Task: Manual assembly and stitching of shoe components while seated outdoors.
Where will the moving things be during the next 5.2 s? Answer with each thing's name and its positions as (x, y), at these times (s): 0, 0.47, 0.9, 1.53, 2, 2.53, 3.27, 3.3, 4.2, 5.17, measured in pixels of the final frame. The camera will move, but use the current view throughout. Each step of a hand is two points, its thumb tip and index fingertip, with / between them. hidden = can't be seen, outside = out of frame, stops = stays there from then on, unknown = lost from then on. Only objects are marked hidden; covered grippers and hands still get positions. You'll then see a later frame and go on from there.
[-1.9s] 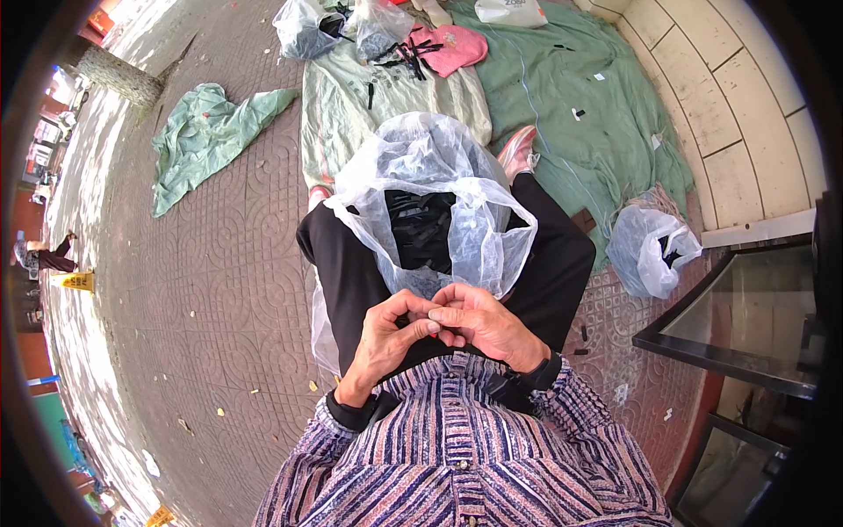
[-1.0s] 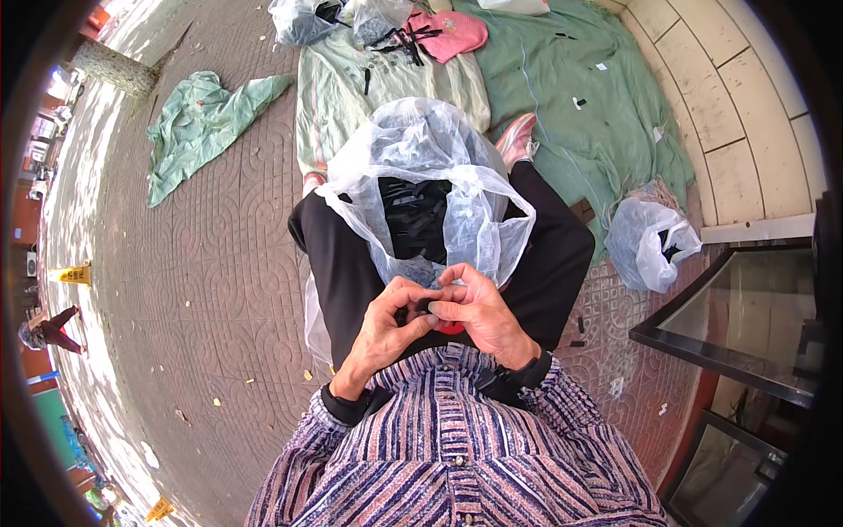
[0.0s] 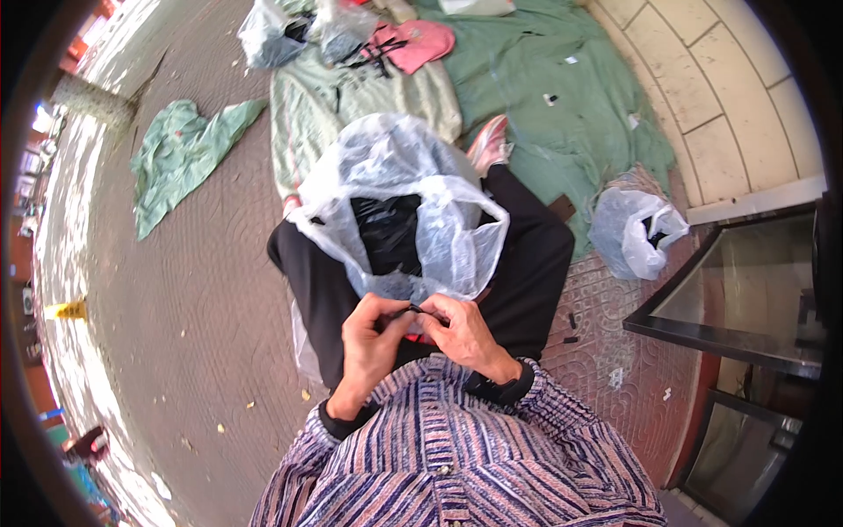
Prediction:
black strap: hidden hidden hidden (396, 300) (391, 317) (383, 314) hidden hidden (398, 272) (392, 309)
small metal buckle: hidden hidden (362, 329) (375, 299) (385, 313) (390, 313) hidden hidden hidden (391, 310)
left hand: (402, 314)/(400, 305) (379, 317)/(391, 311) (365, 322)/(375, 311) (364, 300)/(374, 285) (379, 316)/(388, 301) (383, 322)/(385, 309) (386, 312)/(389, 303) (382, 315)/(385, 305) (395, 289)/(391, 278) (384, 312)/(387, 305)
right hand: (426, 309)/(428, 308) (482, 205)/(481, 190) (395, 232)/(393, 223) (406, 309)/(401, 302) (403, 318)/(398, 320) (406, 322)/(409, 329) (403, 291)/(407, 271) (400, 295)/(402, 276) (405, 262)/(422, 241) (394, 292)/(414, 269)

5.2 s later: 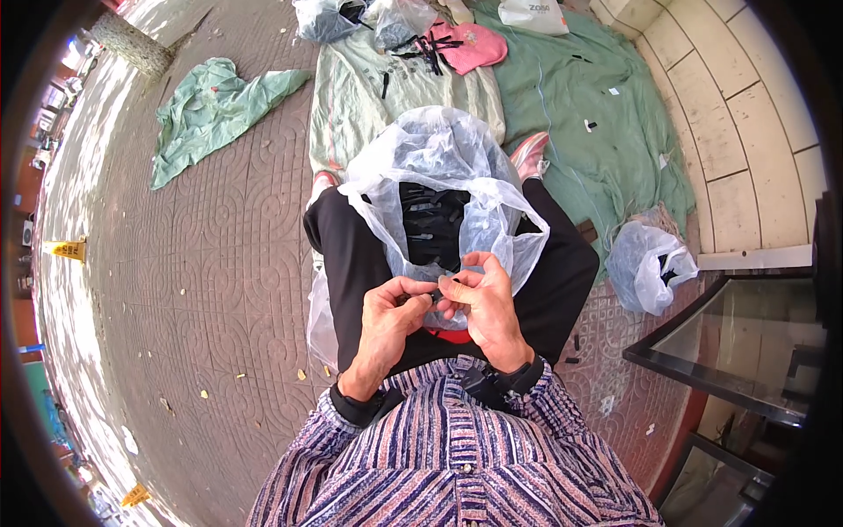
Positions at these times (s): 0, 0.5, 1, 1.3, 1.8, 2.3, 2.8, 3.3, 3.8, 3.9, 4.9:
black strap: (436, 294) (429, 292) (437, 290) (430, 295) (441, 304) (439, 308) (434, 312) (453, 299) hidden hidden hidden
left hand: (427, 296)/(432, 289) (433, 289)/(435, 282) (418, 299)/(427, 283) (428, 300)/(432, 283) (436, 304)/(438, 294) (444, 314)/(446, 301) (430, 296)/(444, 299) (446, 301)/(446, 302) (427, 305)/(439, 304) (417, 306)/(429, 305) (399, 294)/(410, 288)
right hand: (444, 277)/(463, 259) (433, 289)/(456, 274) (445, 295)/(447, 272) (443, 300)/(441, 282) (444, 286)/(435, 290) (449, 299)/(450, 286) (448, 305)/(447, 325) (461, 304)/(464, 306) (559, 210)/(565, 196) (541, 205)/(541, 189) (458, 228)/(452, 211)

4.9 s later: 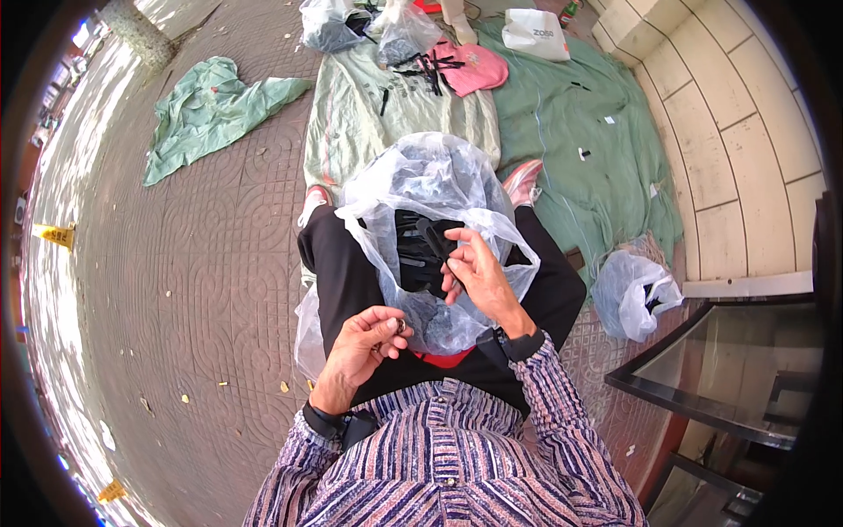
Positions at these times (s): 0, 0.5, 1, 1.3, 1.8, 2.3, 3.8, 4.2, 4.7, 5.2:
black strap: (440, 245) (445, 323) (421, 326) (420, 336) (426, 324) (426, 323) (432, 317) (433, 328) (423, 325) (441, 341)
small metal buckle: (400, 325) (423, 314) (437, 329) (434, 338) hidden hidden (413, 324) (420, 330) (430, 333) (435, 336)
left hand: (392, 323)/(404, 316) (415, 314)/(422, 301) (428, 337)/(431, 323) (429, 346)/(429, 331) (427, 331)/(422, 319) (427, 329)/(422, 320) (418, 319)/(427, 308) (412, 332)/(423, 321) (425, 337)/(421, 328) (436, 345)/(433, 339)
right hand: (454, 260)/(449, 242) (461, 336)/(452, 316) (444, 335)/(442, 325) (438, 342)/(436, 348) (422, 334)/(439, 314) (433, 313)/(450, 293) (431, 339)/(439, 321) (443, 332)/(441, 313) (436, 335)/(423, 317) (448, 331)/(450, 319)

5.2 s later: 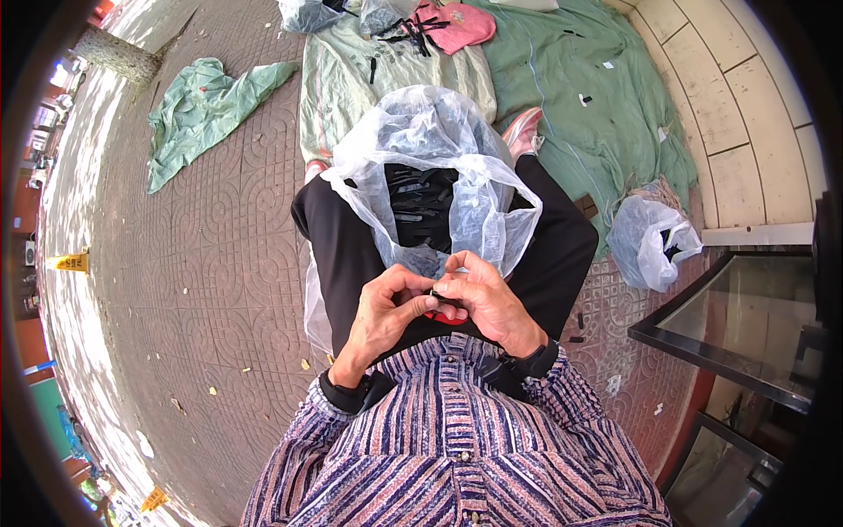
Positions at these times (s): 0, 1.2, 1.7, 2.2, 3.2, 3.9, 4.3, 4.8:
black strap: hidden hidden hidden (464, 242) (438, 270) (438, 284) (420, 295) (420, 281)
small metal buckle: hidden hidden (395, 292) (406, 253) (424, 271) (417, 283) (433, 295) (431, 284)
left hand: (434, 300)/(430, 294) (413, 293)/(425, 279) (391, 285)/(400, 278) (398, 257)/(406, 246) (417, 275)/(423, 261) (414, 292)/(413, 275) (430, 304)/(430, 286) (431, 283)/(425, 271)
right hand: (443, 283)/(446, 271) (555, 192)/(558, 188) (435, 176)/(432, 168) (454, 224)/(446, 228) (450, 297)/(440, 283) (449, 294)/(444, 282) (438, 299)/(442, 305) (424, 285)/(430, 266)

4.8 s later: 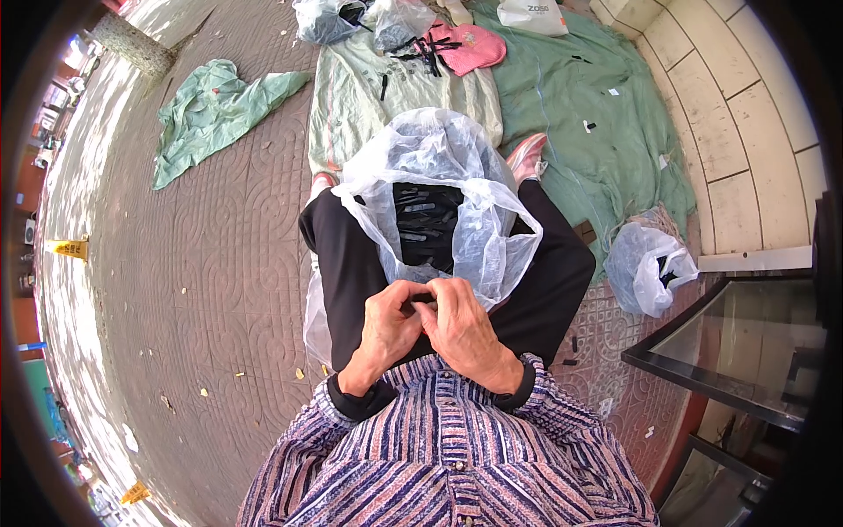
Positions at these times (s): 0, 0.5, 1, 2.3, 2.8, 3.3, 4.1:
black strap: (421, 300) (439, 285) (442, 288) (443, 299) (446, 296) (435, 303) (434, 303)
right hand: (425, 304)/(432, 286) (438, 278)/(453, 258) (452, 273)/(469, 258) (457, 283)/(471, 271) (458, 283)/(477, 269) (442, 317)/(458, 314) (443, 300)/(469, 293)

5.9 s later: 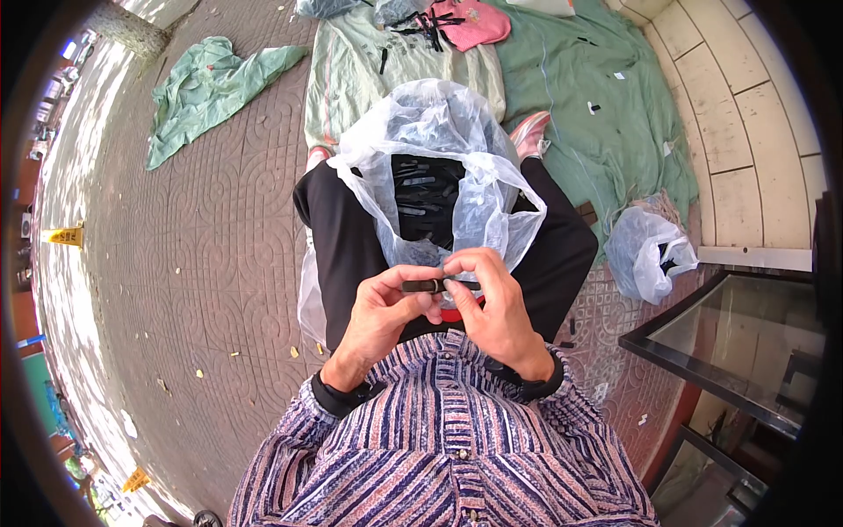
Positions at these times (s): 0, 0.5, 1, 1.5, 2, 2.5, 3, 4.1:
black strap: (435, 286) (439, 277) (448, 274) (449, 270) (448, 271) (440, 278) (436, 272) (431, 288)
small metal buckle: (436, 286) (432, 277) hidden hidden hidden hidden (422, 276) (430, 285)
left hand: (429, 297)/(440, 278) (432, 287)/(432, 260) (431, 287)/(433, 261) (431, 279)/(439, 266) (431, 278)/(438, 270) (434, 277)/(440, 271) (414, 278)/(426, 264) (433, 295)/(434, 280)
right hand: (448, 291)/(454, 272) (441, 285)/(450, 269) (442, 276)/(458, 249) (457, 264)/(470, 242) (456, 264)/(471, 248) (439, 279)/(460, 265) (445, 290)/(452, 262) (438, 280)/(431, 282)

